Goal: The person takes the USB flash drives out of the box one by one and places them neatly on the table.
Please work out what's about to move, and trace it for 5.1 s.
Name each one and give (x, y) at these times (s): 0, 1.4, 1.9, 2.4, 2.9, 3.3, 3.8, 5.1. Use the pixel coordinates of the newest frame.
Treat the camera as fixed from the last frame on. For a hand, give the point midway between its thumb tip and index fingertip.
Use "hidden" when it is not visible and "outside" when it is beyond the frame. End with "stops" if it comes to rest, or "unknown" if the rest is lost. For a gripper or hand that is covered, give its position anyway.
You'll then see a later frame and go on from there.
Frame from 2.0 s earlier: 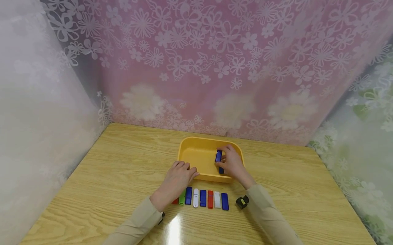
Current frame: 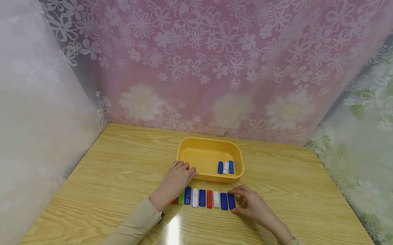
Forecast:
rounded blue USB flash drive: (220, 167) (220, 167) (221, 167) (219, 160) (226, 154) (239, 168) (241, 197) (239, 202)
right hand: (233, 200) (226, 162) (222, 168) (222, 161) (229, 151) (241, 163) (241, 190) (242, 181)

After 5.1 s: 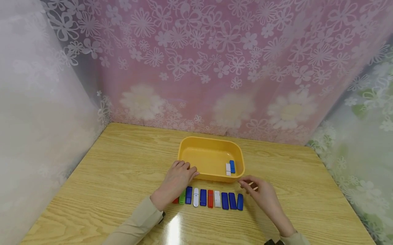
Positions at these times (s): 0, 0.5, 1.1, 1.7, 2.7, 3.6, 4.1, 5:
white USB flash drive: (228, 169) (228, 169) (224, 165) (219, 161) (246, 167) (248, 199) stops
right hand: (243, 181) (237, 161) (230, 167) (221, 162) (246, 165) (247, 198) (248, 195) (244, 163)

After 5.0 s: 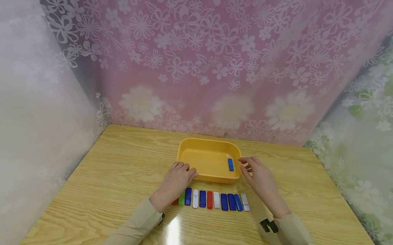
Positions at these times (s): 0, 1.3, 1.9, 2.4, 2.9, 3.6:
bright blue USB flash drive: (231, 165) (221, 162) (222, 157) (245, 163) (253, 198) (252, 202)
right hand: (243, 164) (224, 164) (223, 154) (246, 159) (253, 193) (255, 190)

